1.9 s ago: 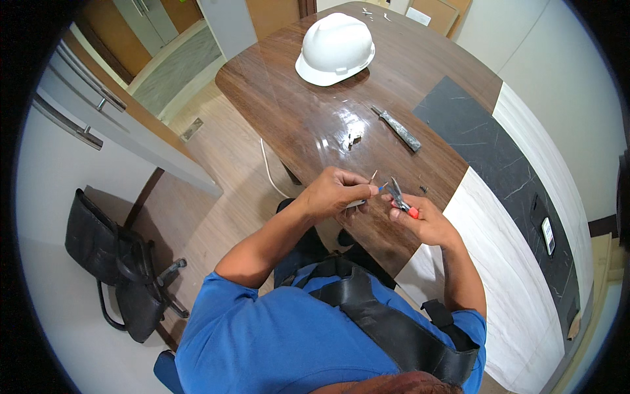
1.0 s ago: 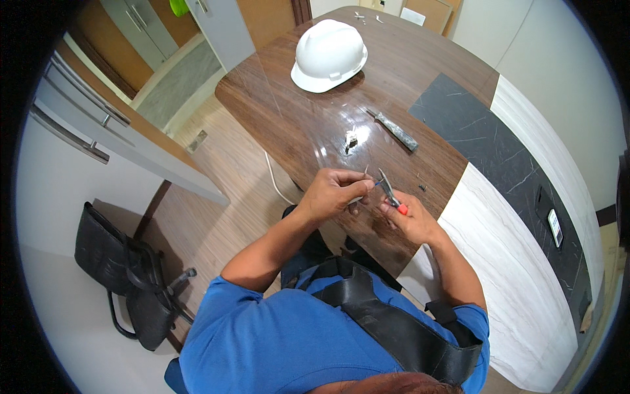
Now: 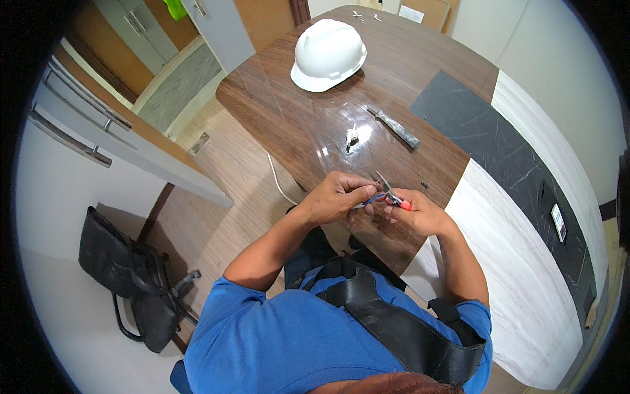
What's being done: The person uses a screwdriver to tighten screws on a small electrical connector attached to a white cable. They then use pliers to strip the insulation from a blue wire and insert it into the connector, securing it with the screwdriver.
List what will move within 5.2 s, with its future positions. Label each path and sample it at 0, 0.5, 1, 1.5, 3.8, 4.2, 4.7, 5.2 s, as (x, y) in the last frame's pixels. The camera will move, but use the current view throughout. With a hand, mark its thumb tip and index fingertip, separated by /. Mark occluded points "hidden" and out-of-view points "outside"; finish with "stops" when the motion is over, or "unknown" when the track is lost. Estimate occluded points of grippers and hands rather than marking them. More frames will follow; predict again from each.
red-handled pliers: (395, 199) (394, 199) (396, 199) (440, 169) (452, 177) (466, 170) (413, 201) (413, 202)
white cable: (358, 205) (359, 205) (361, 203) (358, 201) (365, 191) (368, 203) (369, 214) (370, 212)
left hand: (374, 189)/(381, 191) (374, 189)/(381, 198) (373, 188)/(379, 194) (372, 186)/(377, 184) (369, 166)/(371, 163) (377, 183)/(378, 177) (383, 197)/(387, 195) (384, 196)/(387, 195)
right hand: (387, 211)/(378, 203) (387, 211)/(380, 207) (388, 209)/(391, 209) (427, 171)/(444, 167) (437, 199)/(465, 174) (457, 183)/(469, 166) (408, 213)/(403, 194) (406, 214)/(401, 199)

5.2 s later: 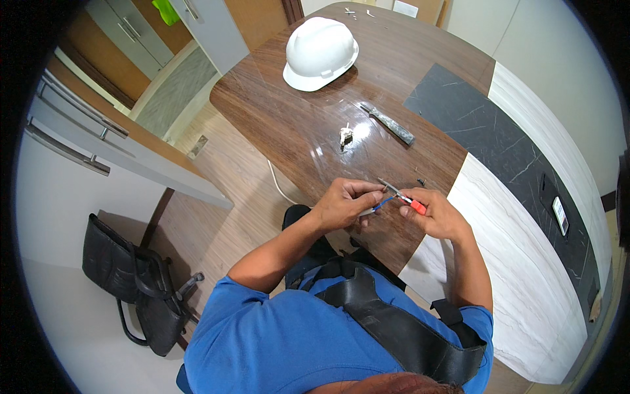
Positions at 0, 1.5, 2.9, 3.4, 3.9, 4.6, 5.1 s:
red-handled pliers: (408, 200) (445, 166) stops
white cable: (365, 212) (369, 203) (361, 220) (361, 225) (363, 219) (367, 214) (358, 216)
left hand: (379, 195)/(383, 193) (377, 174)/(375, 155) (364, 168)/(374, 171) (371, 178)/(381, 180) (377, 173)/(379, 167) (379, 164)/(382, 166) (371, 155)/(377, 162)
right hand: (402, 212)/(397, 197) (430, 171)/(451, 158) (381, 193)/(382, 173) (383, 188)/(381, 168) (385, 181)/(385, 167) (381, 186)/(387, 166) (377, 177)/(378, 164)

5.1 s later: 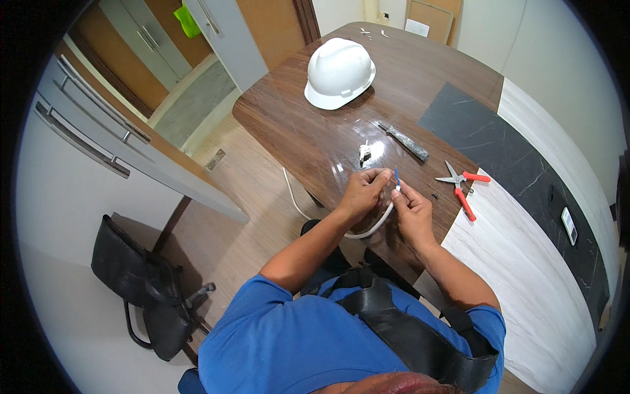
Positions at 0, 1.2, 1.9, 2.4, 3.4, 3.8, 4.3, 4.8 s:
white cable: (374, 229) (367, 220) (368, 220) (368, 219) (368, 216) (369, 221) (372, 223) (376, 221)
small electrical connector: (365, 153) (381, 164) (387, 164) (391, 168) (386, 162) stops
left hand: (388, 170)/(393, 178) (366, 152)/(376, 158) (373, 152)/(381, 157) (379, 160)/(384, 159) (378, 171)/(381, 161) (376, 168)/(379, 157) stops

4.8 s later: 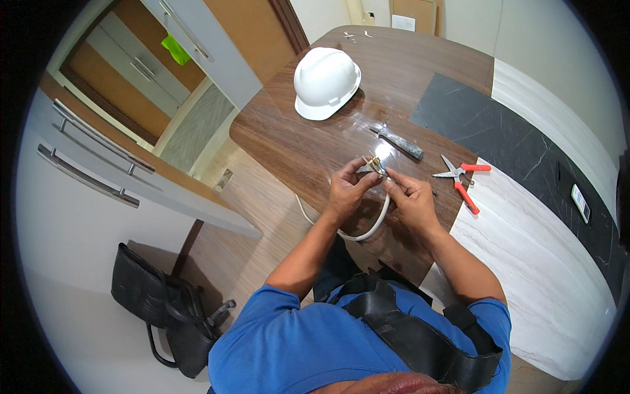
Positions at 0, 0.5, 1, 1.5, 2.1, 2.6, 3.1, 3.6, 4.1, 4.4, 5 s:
white cable: (376, 226) (380, 226) (381, 228) (379, 225) (378, 223) (369, 214) (364, 207) (363, 206) (363, 208) (362, 209) (356, 211)
left hand: (374, 175)/(373, 159) (381, 176)/(372, 163) (384, 178)/(377, 166) (385, 176)/(379, 164) (387, 177)/(381, 164) (375, 174)/(369, 162) (372, 174)/(370, 163) (379, 178)/(378, 169) (380, 179)/(377, 171) stops
right hand: (385, 184)/(383, 171) (387, 184)/(385, 171) (389, 183)/(386, 173) (387, 184)/(387, 172) (387, 188)/(389, 178) (456, 156)/(456, 147) (414, 149)/(420, 136) (425, 119)/(425, 100) (417, 125)/(416, 106) (411, 129)/(411, 107) (402, 135)/(407, 111)

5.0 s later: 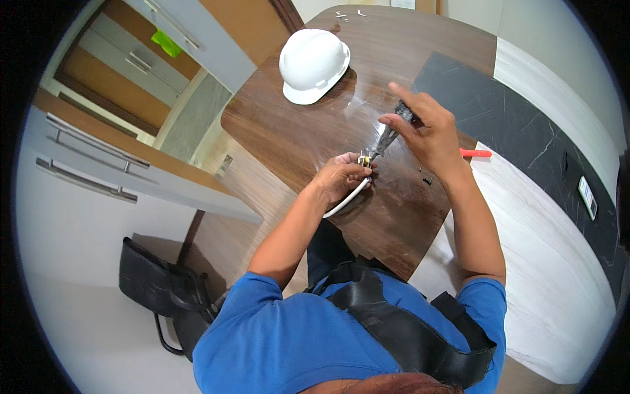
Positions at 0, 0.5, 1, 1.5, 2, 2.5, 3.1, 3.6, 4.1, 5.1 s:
right hand: (388, 120)/(393, 92) (392, 113)/(393, 81) (392, 112)/(389, 86) (386, 113)/(387, 87) (390, 113)/(391, 89) (386, 121)/(385, 88) (387, 120)/(384, 84) (388, 118)/(384, 83) (387, 119)/(380, 93) (390, 116)/(391, 87)

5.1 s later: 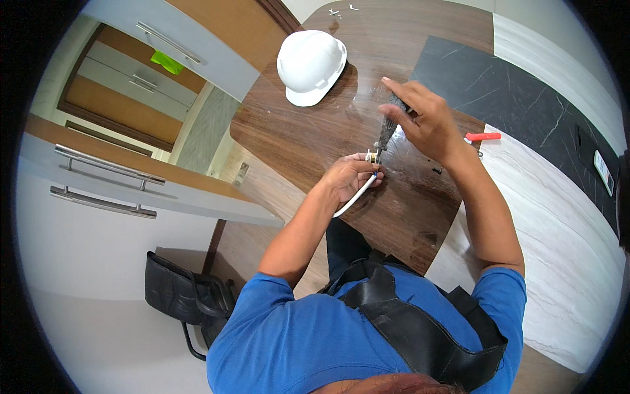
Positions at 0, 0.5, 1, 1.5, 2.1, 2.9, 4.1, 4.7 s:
right hand: (388, 109)/(384, 79) (384, 115)/(375, 84) (385, 115)/(373, 83) (381, 111)/(375, 77) (384, 113)/(374, 82) (383, 116)/(373, 87) (379, 118)/(371, 86) (378, 116)/(373, 83)

